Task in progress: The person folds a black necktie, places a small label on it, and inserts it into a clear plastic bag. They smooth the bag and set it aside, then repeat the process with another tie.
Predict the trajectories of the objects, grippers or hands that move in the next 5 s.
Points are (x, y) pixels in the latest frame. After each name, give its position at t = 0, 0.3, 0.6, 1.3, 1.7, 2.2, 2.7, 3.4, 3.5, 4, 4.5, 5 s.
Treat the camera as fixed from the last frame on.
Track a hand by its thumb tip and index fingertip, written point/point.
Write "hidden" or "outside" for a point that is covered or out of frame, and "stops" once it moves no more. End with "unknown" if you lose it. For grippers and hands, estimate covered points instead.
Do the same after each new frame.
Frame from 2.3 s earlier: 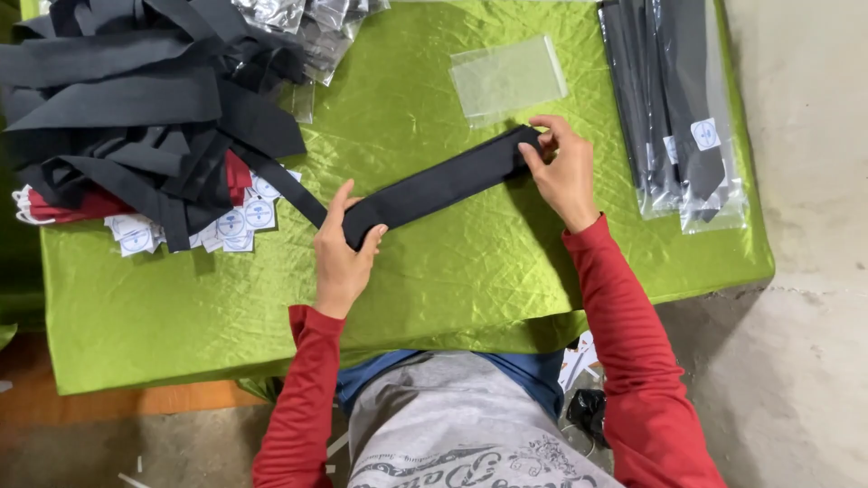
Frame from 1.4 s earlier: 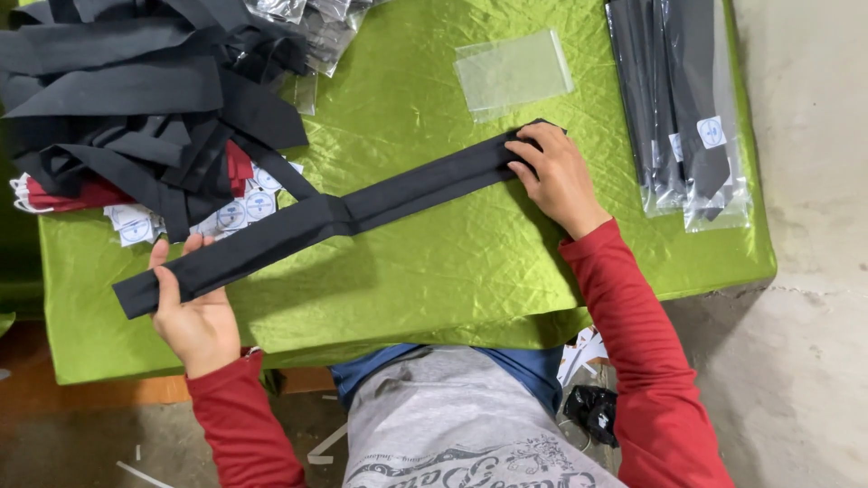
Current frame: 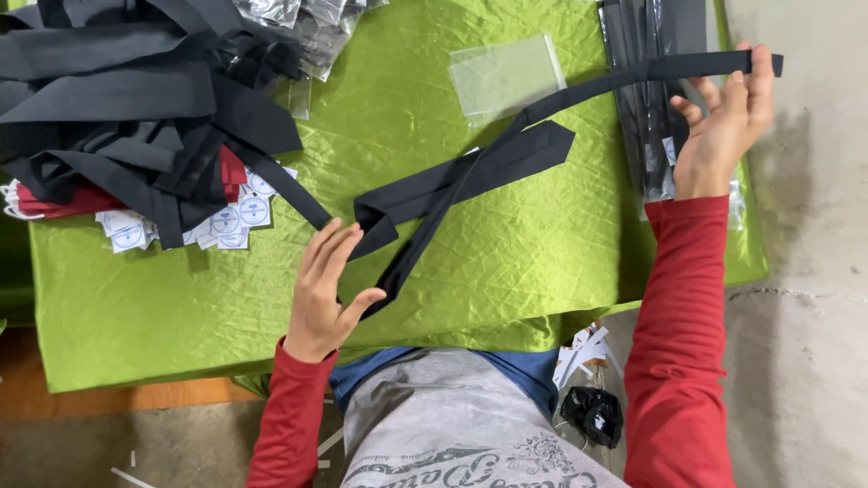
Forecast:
black necktie: (427, 210) (426, 206) (404, 209) (404, 219) (397, 213) (344, 237) (329, 241) (316, 243) stops
left hand: (385, 291)/(360, 232) (306, 286)/(296, 260) (229, 291)/(242, 274) (350, 295)/(318, 272) (245, 307)/(231, 307) (134, 334)/(127, 339) (150, 340)/(83, 327) (134, 336)/(85, 328) (134, 336)/(84, 328) (131, 335)/(90, 325) (131, 337)/(91, 327) (131, 342)/(81, 333)
right hand: (736, 77)/(761, 48) (724, 74)/(750, 51) (730, 86)/(742, 61) (720, 62)/(727, 43) (713, 68)/(723, 60) (541, 124)/(548, 119) (536, 126)/(557, 104) (428, 196)/(413, 171) (443, 184)/(432, 180) (453, 175)/(453, 175) (467, 171)/(457, 167) (447, 204)/(444, 160)

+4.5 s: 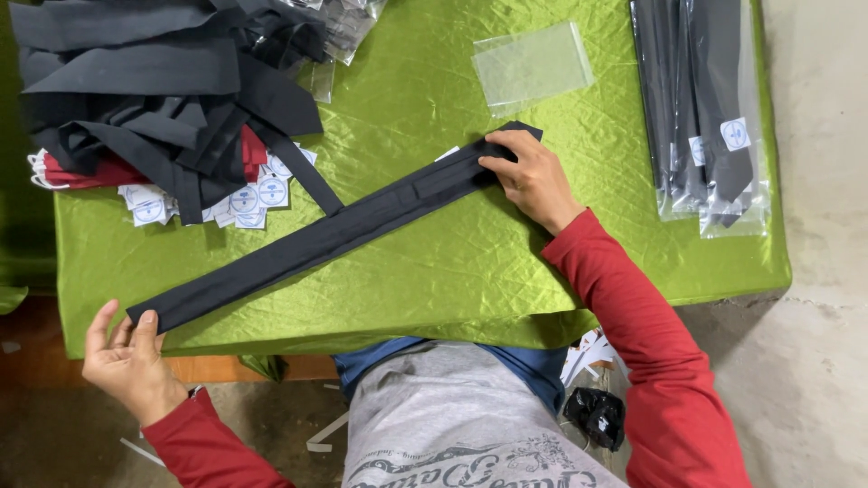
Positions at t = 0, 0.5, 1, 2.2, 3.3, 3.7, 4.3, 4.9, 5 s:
black necktie: (336, 232) (335, 232) (435, 183) (444, 171) (446, 150) (475, 154) (477, 181) stops
small white label with blue logo: (448, 153) (448, 153) (448, 153) (448, 153) (501, 151) (557, 103) (503, 110) (505, 124) (505, 125)
left hand: (152, 314)/(114, 303) (152, 320)/(105, 308) (373, 264)/(337, 191) (486, 203)/(483, 155) (449, 128)/(433, 101) (462, 134)/(435, 84) (478, 127)/(475, 107) stops
right hand: (492, 166)/(482, 162) (470, 198)/(469, 153) (366, 278)/(358, 204) (506, 146)/(502, 140) (472, 162)/(480, 153) (512, 122)/(543, 78) (487, 129)/(509, 90) (496, 117)/(512, 110) (482, 130)/(501, 126)

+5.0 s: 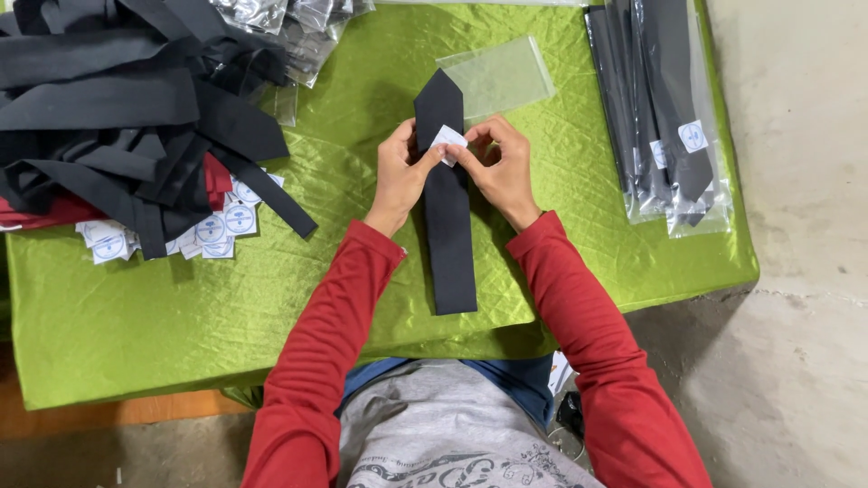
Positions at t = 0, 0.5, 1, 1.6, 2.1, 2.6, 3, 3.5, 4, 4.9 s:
black necktie: (448, 194) (449, 196) (449, 197) (450, 198) (446, 199) (445, 200) (458, 198) (461, 201) (461, 208) (452, 201)
small white label with blue logo: (449, 144) (446, 140) (446, 134) (451, 150) (450, 162) (451, 171) (459, 137) (458, 143) (453, 153) (441, 146)
left hand: (448, 144)/(439, 117) (425, 135)/(435, 126) (441, 142)/(441, 121) (446, 141)/(444, 121) (443, 141)/(441, 122) (435, 141)/(432, 118) (440, 146)/(428, 121) (424, 135)/(427, 122) (454, 153)/(446, 125) (437, 148)/(437, 133)
right hand: (447, 144)/(466, 139) (442, 155)/(447, 160) (454, 143)/(455, 126) (457, 146)/(455, 131) (456, 153)/(455, 147) (459, 166)/(450, 143) (469, 142)/(478, 127) (462, 148)/(475, 150) (451, 134)/(466, 88) (433, 158)/(443, 101)

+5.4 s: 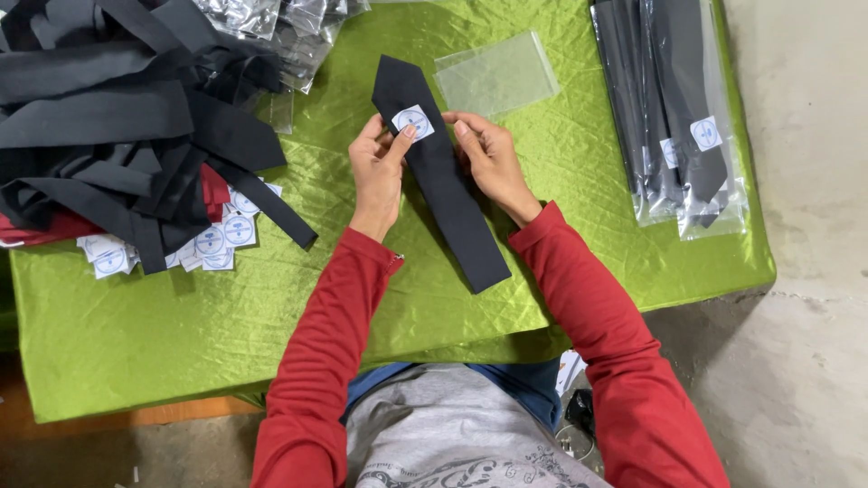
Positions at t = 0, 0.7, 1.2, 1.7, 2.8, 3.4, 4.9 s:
black necktie: (442, 179) (485, 168) (500, 154) (502, 150) (476, 229) (473, 231) (476, 207)
small white label with blue logo: (412, 123) (472, 113) (502, 96) (516, 89) (438, 175) (440, 175) (454, 144)
clear plastic bag: (496, 76) (496, 76) (450, 80) (379, 105) (403, 76) (393, 69) (410, 73)
left hand: (415, 125)/(407, 106) (419, 108)/(408, 95) (425, 110)/(420, 134) (426, 69)/(427, 27) (394, 112)/(370, 80) (395, 95)/(369, 71) (428, 145)/(414, 93)
right hand: (460, 124)/(444, 116) (476, 104)/(478, 114) (507, 90)/(505, 101) (521, 84)/(522, 107) (438, 173)/(450, 110) (438, 168)/(463, 102) (454, 138)/(469, 92)

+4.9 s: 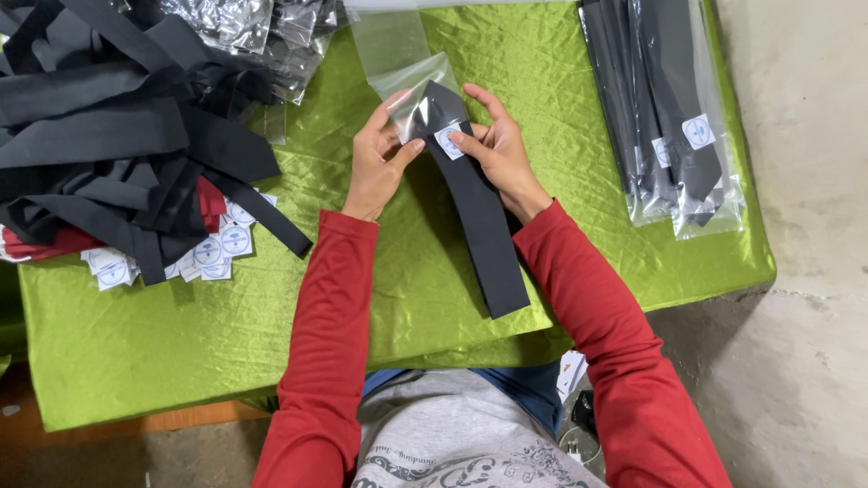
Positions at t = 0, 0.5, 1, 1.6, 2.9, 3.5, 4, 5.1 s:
black necktie: (476, 203) (477, 203) (478, 206) (473, 199) (467, 199) (466, 197) (455, 202) (431, 177)
small white label with blue logo: (453, 141) (453, 141) (452, 144) (449, 138) (445, 139) (448, 137) (442, 137) (424, 112)
clear plastic bag: (404, 70) (408, 71) (408, 67) (412, 66) (409, 71) (416, 77) (421, 103) (431, 168)
left hand: (426, 142)/(411, 91) (437, 139)/(415, 93) (405, 134)/(407, 101) (428, 145)/(429, 109) (426, 132)/(426, 114) (434, 155)/(421, 128) (430, 198)/(420, 170) (435, 257)/(426, 224)
right hand: (452, 134)/(466, 88) (450, 136)/(463, 88) (449, 139)/(459, 90) (448, 127)/(478, 80) (459, 163)/(478, 114) (494, 308)/(493, 285) (490, 292)/(476, 282) (471, 266)/(456, 262)

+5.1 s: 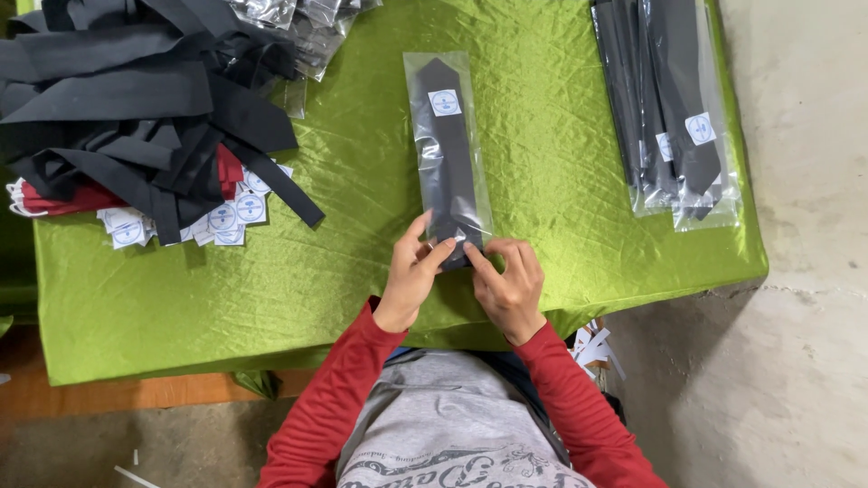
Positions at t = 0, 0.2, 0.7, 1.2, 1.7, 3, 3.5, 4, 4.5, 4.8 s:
left hand: (449, 243)/(440, 210) (442, 238)/(437, 208) (448, 268)/(425, 217) (436, 263)/(428, 219) (452, 285)/(453, 249) (452, 281)/(457, 247) (449, 281)/(455, 247) (439, 275)/(453, 257) (439, 275)/(447, 269) (458, 293)/(458, 265)
right hand: (484, 252)/(470, 248) (459, 273)/(461, 252) (465, 263)/(470, 262) (468, 259)/(469, 253) (445, 244)/(422, 233) (420, 94)/(415, 54) (449, 35)/(460, 10) (455, 147)/(451, 132) (479, 128)/(473, 125) (441, 196)/(431, 187)

